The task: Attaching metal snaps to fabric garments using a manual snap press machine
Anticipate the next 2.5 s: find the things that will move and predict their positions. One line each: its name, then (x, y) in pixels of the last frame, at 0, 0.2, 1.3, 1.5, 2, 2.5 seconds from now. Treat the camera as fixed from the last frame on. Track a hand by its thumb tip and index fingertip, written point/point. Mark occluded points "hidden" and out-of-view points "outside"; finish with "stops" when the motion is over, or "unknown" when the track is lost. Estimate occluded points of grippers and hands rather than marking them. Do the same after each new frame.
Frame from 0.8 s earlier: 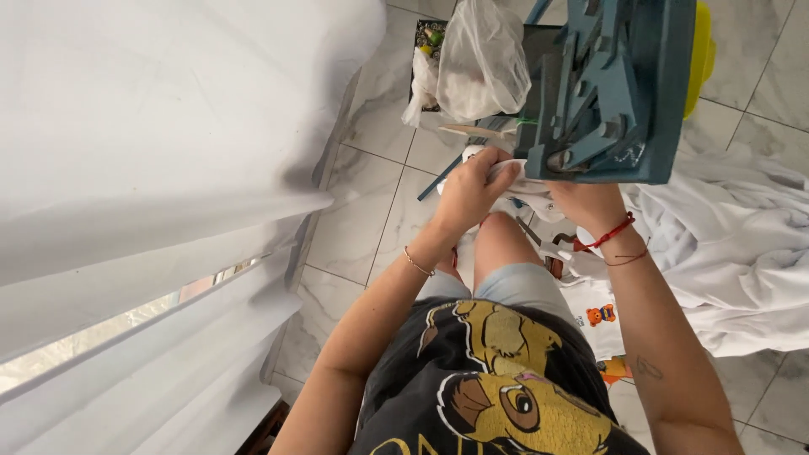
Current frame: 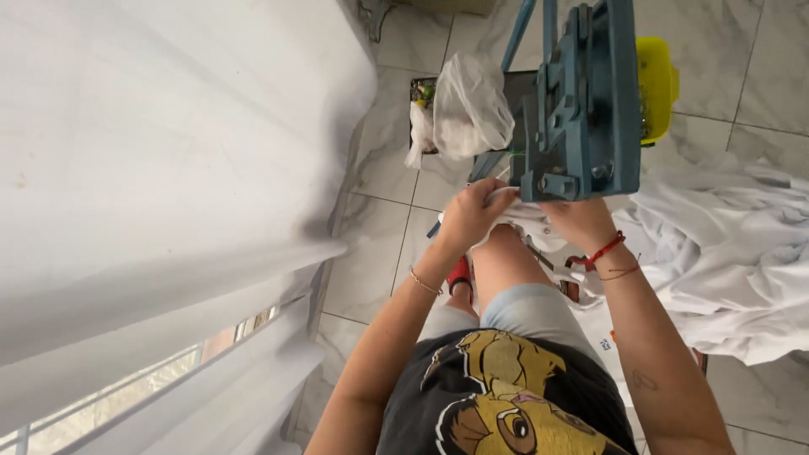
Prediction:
white garment with orange animal print: (533, 224) (531, 225) (592, 257) (578, 250) (588, 269) (579, 264)
left hand: (512, 194)/(507, 196) (515, 199)/(509, 200) (586, 267)/(587, 252) (581, 271)/(585, 260) (573, 260)/(562, 248) (559, 259)/(547, 255)
right hand: (528, 180)/(533, 189) (537, 194)/(545, 185) (590, 272)/(606, 254) (589, 268)/(603, 250) (584, 243)/(581, 234) (575, 45)/(601, 50)

